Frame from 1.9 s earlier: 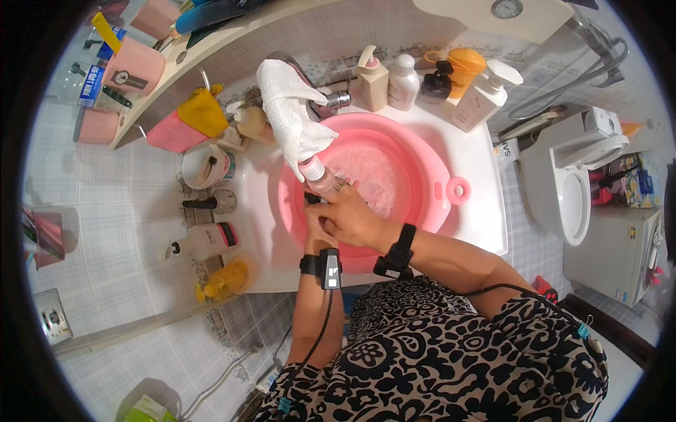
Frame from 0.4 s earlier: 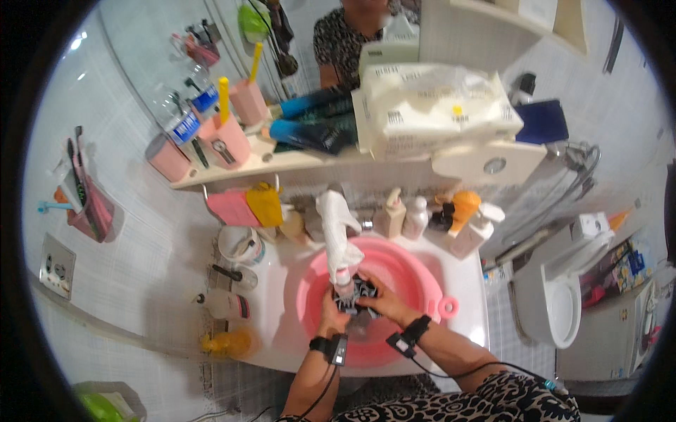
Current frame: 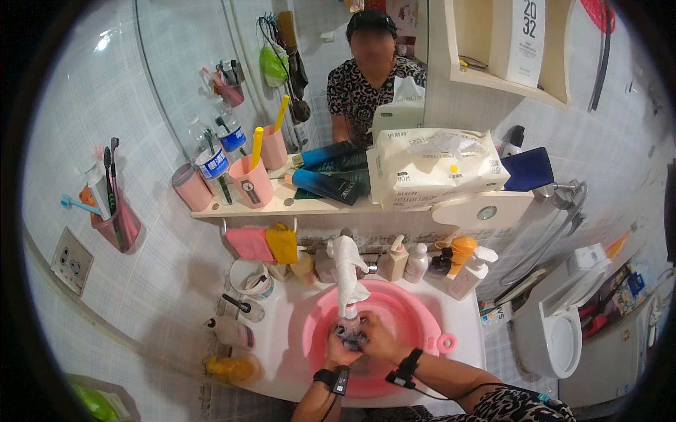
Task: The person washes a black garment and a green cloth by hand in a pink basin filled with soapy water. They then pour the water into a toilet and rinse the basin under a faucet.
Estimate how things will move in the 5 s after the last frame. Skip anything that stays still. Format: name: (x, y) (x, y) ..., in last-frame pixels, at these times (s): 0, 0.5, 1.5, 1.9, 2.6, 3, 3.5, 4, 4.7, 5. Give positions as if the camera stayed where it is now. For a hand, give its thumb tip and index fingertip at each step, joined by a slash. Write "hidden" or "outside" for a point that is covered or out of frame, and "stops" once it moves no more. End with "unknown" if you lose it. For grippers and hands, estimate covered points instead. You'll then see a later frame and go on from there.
black underwear with grey lettered waistband: (351, 337) (335, 337) (366, 341) (350, 347) (344, 344) (340, 339) (360, 342) (355, 335) (357, 347) (360, 330)
left hand: (338, 320)/(357, 319) (350, 332)/(354, 328) (340, 315)/(347, 315) (347, 335)/(355, 332) (337, 329)/(352, 328) (333, 322)/(351, 321) (346, 322)/(357, 322) (323, 320)/(334, 317) (348, 328)/(359, 326) (334, 318)/(347, 315)
right hand: (358, 338)/(351, 327) (342, 330)/(342, 322) (376, 322)/(361, 336) (346, 330)/(345, 319) (334, 323)/(338, 320) (336, 342)/(333, 331) (355, 311)/(351, 309) (368, 329)/(370, 324) (348, 318)/(348, 313) (374, 308)/(366, 313)

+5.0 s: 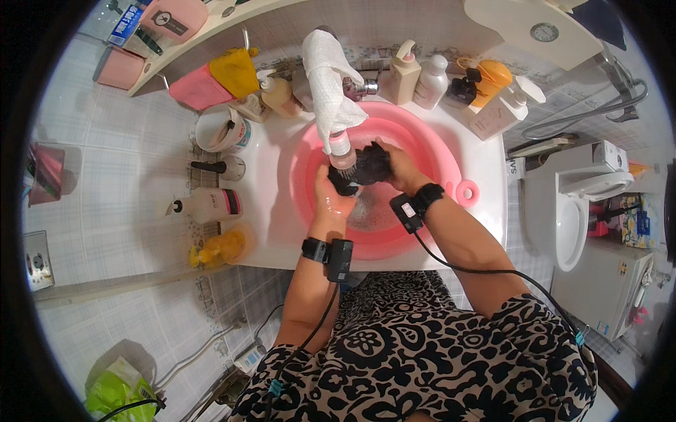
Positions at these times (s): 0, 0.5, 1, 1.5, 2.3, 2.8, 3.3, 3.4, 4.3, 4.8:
black underwear with grey lettered waistband: (361, 169) (350, 176) (342, 186) (331, 191) (356, 200) (369, 190) (349, 186) (349, 187) (336, 188) (342, 194)
left hand: (327, 156)/(343, 151) (321, 162)/(338, 157) (320, 184)/(334, 176) (323, 174)/(336, 167) (345, 172)/(354, 170) (355, 153)/(358, 153) (295, 169)/(304, 163) (296, 172)/(305, 166) (311, 166)/(335, 162) (324, 167)/(344, 165)
right hand: (378, 139)/(367, 146) (376, 152)/(351, 165) (353, 169)/(349, 145) (330, 190)/(330, 181) (341, 158)/(347, 152) (370, 146)/(370, 148) (401, 150)/(380, 160) (404, 150)/(384, 159) (342, 180)/(342, 149) (321, 176)/(329, 168)

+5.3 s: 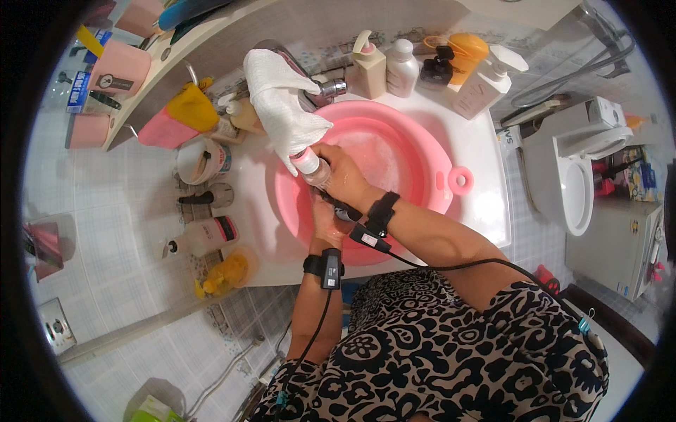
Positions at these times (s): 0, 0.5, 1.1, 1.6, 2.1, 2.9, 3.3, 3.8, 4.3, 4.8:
black underwear with grey lettered waistband: (338, 206) (348, 174) (347, 170) (347, 167) (345, 187) (340, 224) (349, 237) (286, 307) (305, 343) (232, 117)
white cloth: (283, 104) (283, 104) (283, 104) (283, 104) (283, 104) (283, 104) (283, 104) (279, 107) (214, 44) hidden
left hand: (317, 179)/(339, 172) (299, 180)/(316, 169) (317, 172)/(334, 163) (301, 175)/(314, 164) (325, 172)/(340, 165) (296, 216)/(291, 198) (340, 244)/(336, 216) (324, 253)/(319, 224) (316, 237)/(313, 189) (203, 87)/(208, 74)
right hand: (311, 179)/(311, 160) (311, 212)/(312, 201) (305, 188)/(306, 177) (310, 205)/(305, 190) (312, 181)/(310, 173) (396, 226)/(382, 214) (371, 228)/(359, 207) (322, 136)/(326, 100) outside/(282, 12) unknown

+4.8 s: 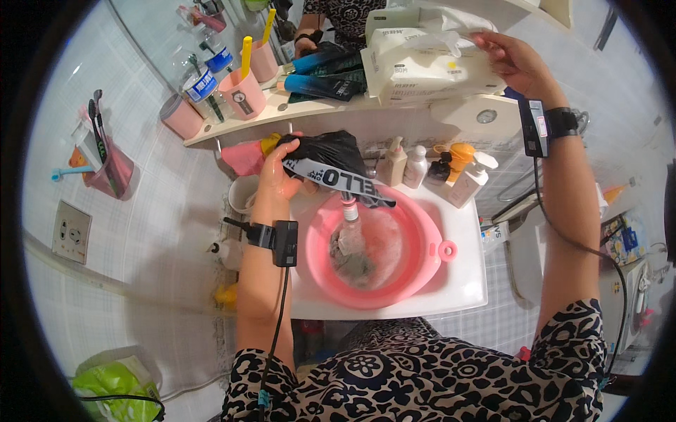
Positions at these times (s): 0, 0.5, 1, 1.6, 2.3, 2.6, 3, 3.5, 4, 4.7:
black underwear with grey lettered waistband: (333, 166) (343, 175) (349, 174) stops
light green underwear with dark waistband: (352, 257) (352, 257) (349, 256) (362, 249) (349, 245) (352, 248) (360, 242) (367, 252) (353, 245) (343, 250)
left hand: (295, 141)/(299, 134) (319, 177)/(323, 176) (323, 242)/(327, 240) (355, 249)/(363, 250) (328, 231)/(340, 223) (331, 234)/(343, 226) (321, 236)/(328, 234) (347, 243)/(363, 241) (330, 231)/(342, 229) (332, 243)/(346, 238)
right hand: (485, 30)/(478, 37) (495, 107)/(497, 101) (364, 256)/(363, 238) (368, 243)/(366, 240) (382, 260)/(385, 255) (365, 240)/(360, 244) (396, 220)/(387, 227) (374, 228)/(362, 235) (369, 222)/(353, 229) (339, 258)/(334, 245)

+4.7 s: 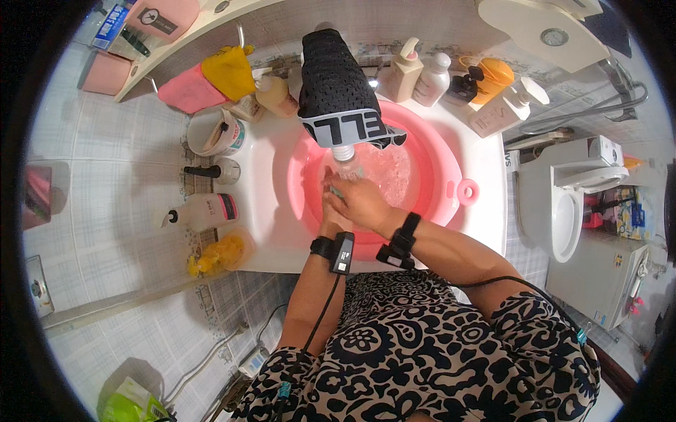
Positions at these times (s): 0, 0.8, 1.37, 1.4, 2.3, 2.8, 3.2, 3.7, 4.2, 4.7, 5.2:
light green underwear with dark waistband: (338, 191) (356, 187) (355, 182) (355, 183) (355, 199) (371, 175) (365, 178) (363, 178) (361, 183) (346, 186) (336, 190)
left hand: (323, 176)/(341, 169) (337, 167)/(350, 163) (317, 183)/(324, 175) (317, 184)/(324, 177) (339, 167)/(351, 163) (356, 152)/(360, 150) (339, 178)/(334, 157) (321, 186)/(323, 167) (342, 193)/(351, 189) (317, 174)/(332, 169) (319, 175)/(331, 169)
right hand: (333, 200)/(325, 183) (355, 159)/(343, 165) (369, 165)/(367, 156) (369, 166)/(367, 156) (332, 166)/(341, 159) (376, 152)/(372, 154) (393, 176)/(380, 165) (399, 163)/(381, 154) (370, 140)/(356, 146) (362, 154)/(341, 168) (348, 183)/(337, 171)

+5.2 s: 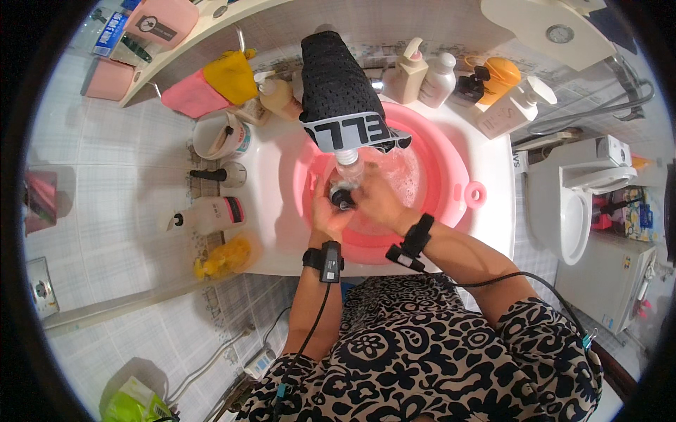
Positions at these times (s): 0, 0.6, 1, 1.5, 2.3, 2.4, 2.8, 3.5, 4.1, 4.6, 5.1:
light green underwear with dark waistband: (342, 193) (328, 194) (324, 192) (361, 180) (361, 192) (354, 189) (369, 186) (374, 178) (363, 186) (377, 180) (369, 174)
left hand: (325, 178)/(337, 171) (331, 177)/(347, 168) (338, 174)/(350, 170) (323, 170)/(320, 156) (317, 171)/(332, 164) (310, 172)/(328, 161) (331, 184)/(346, 173) (322, 173)/(336, 162) (334, 175)/(348, 157) (361, 206)/(362, 188) (311, 163)/(326, 155)
right hand: (354, 186)/(343, 174) (327, 199)/(326, 181) (327, 205)/(324, 191) (387, 187)/(376, 171) (399, 167)/(393, 179) (394, 180)/(384, 184) (410, 150)/(389, 159) (421, 150)/(399, 151) (380, 163)/(360, 170) (402, 143)/(384, 146) (429, 141)/(406, 145)

